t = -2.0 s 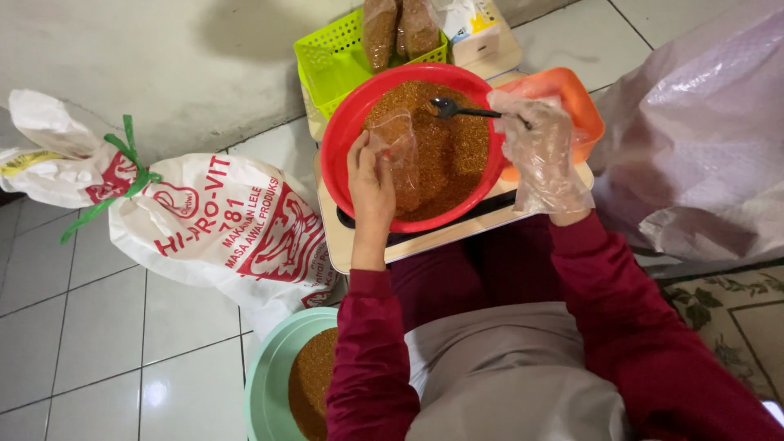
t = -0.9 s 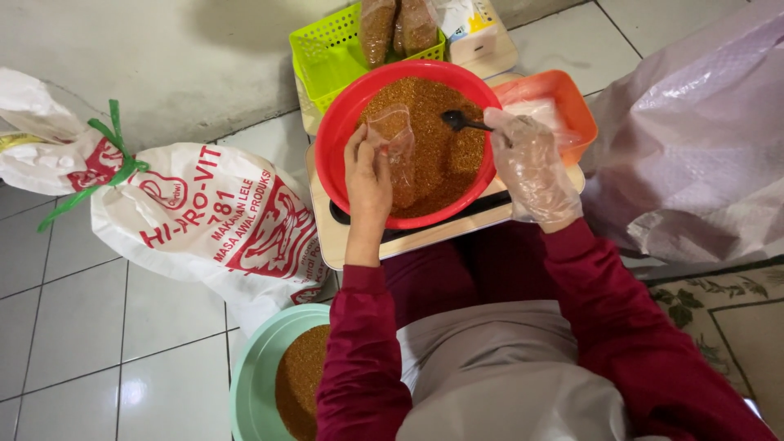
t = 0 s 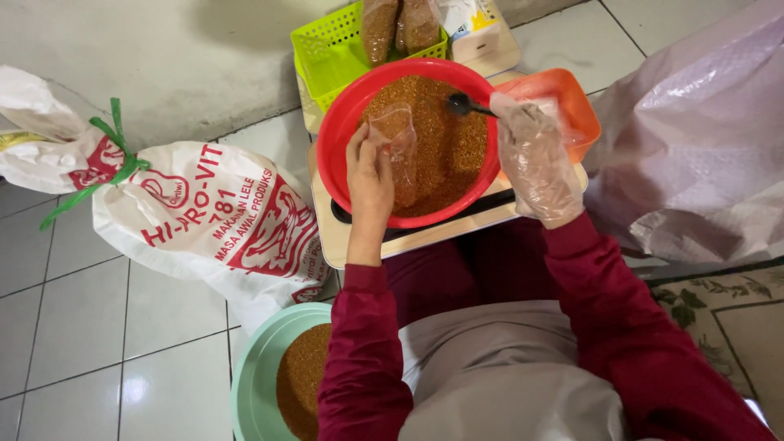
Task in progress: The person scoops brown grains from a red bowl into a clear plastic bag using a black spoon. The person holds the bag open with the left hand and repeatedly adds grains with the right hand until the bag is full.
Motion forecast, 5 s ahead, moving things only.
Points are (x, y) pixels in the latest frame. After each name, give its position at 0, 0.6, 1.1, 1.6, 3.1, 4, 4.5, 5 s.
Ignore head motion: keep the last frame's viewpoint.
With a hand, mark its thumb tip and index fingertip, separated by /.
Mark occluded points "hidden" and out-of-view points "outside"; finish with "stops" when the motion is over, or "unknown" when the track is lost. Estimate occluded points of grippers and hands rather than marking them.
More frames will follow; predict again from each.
black spoon: (478, 109) (457, 106) (476, 113) (460, 108) (475, 122) (500, 116) (476, 124) (457, 113)
right hand: (500, 98)/(503, 105) (501, 113)/(507, 102) (494, 110)/(500, 109) (501, 123)/(491, 108) (495, 125)/(502, 136) (499, 145)/(501, 138) (491, 146)/(495, 135) (489, 118)/(498, 106)

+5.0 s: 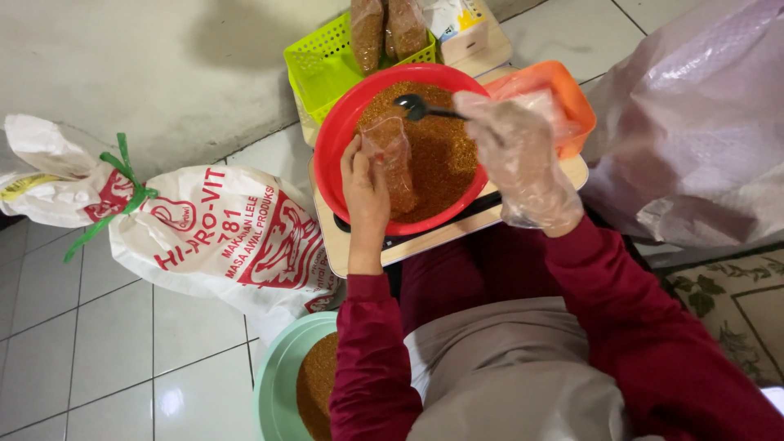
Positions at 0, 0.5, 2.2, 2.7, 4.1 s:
black spoon: (439, 113) (466, 125) (464, 115) (459, 116) (472, 116)
right hand: (471, 116)/(478, 102) (494, 131)/(495, 133) (483, 96)/(499, 107) (482, 104)/(485, 106) (507, 123)/(494, 107)

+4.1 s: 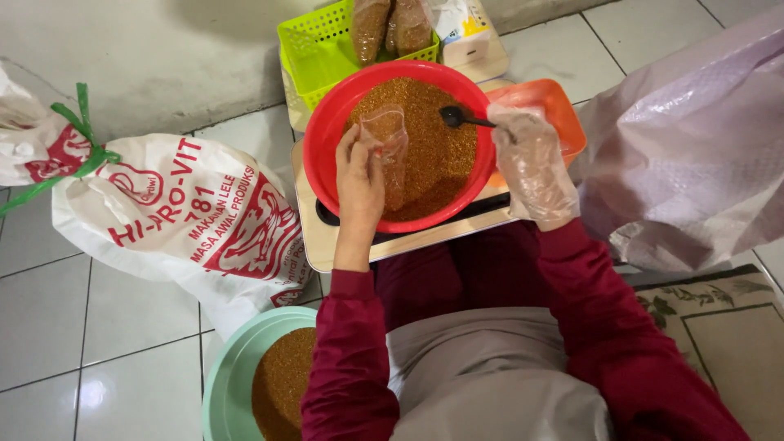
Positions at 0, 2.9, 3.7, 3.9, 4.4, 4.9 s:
black spoon: (473, 121) (470, 130) (469, 119) (459, 119) (444, 111) (462, 122)
right hand: (506, 133)/(495, 115) (498, 137)/(486, 140) (486, 141)/(493, 108) (471, 129)/(466, 111) (475, 116)/(464, 95) (483, 126)/(474, 143)

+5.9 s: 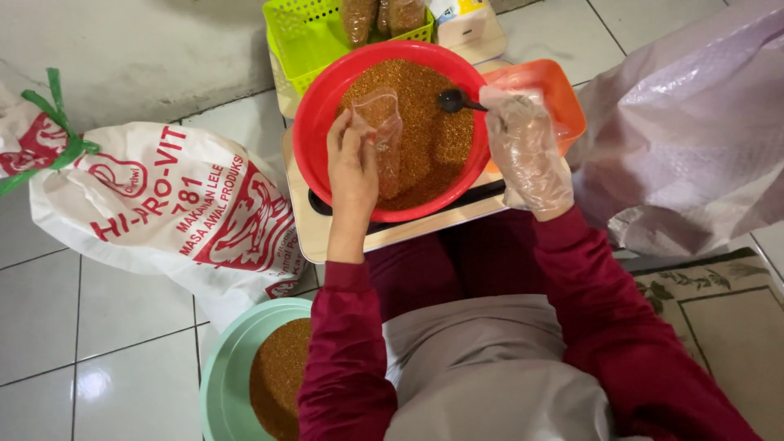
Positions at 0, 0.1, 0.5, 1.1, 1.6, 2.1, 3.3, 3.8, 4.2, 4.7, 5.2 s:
black spoon: (470, 105) (463, 110) (448, 96) (456, 112) (436, 91) (442, 180) (470, 112) (455, 116) (447, 119) (439, 121) (487, 95)
clear plastic bag: (382, 137) (381, 138) (383, 138) (383, 139) (383, 141) (382, 139) (369, 130) (372, 127) (382, 136) (395, 148) (387, 145)
left hand: (367, 142)/(371, 133) (368, 141)/(372, 134) (366, 144)/(373, 130) (369, 144)/(375, 134) (368, 145)/(371, 130) (358, 134)/(365, 132) (332, 109)/(339, 106) (329, 100)/(342, 97) (343, 113)/(358, 110) (369, 135)/(378, 136) (369, 145)/(371, 133)
right hand: (484, 90)/(490, 89) (479, 107)/(473, 102) (482, 104)/(480, 112) (479, 119)/(468, 102) (472, 99)/(471, 90) (464, 156)/(453, 161) (485, 112)/(523, 106) (427, 184)/(437, 197) (425, 168)/(423, 177) (445, 146)/(439, 135) (520, 101)/(500, 99)

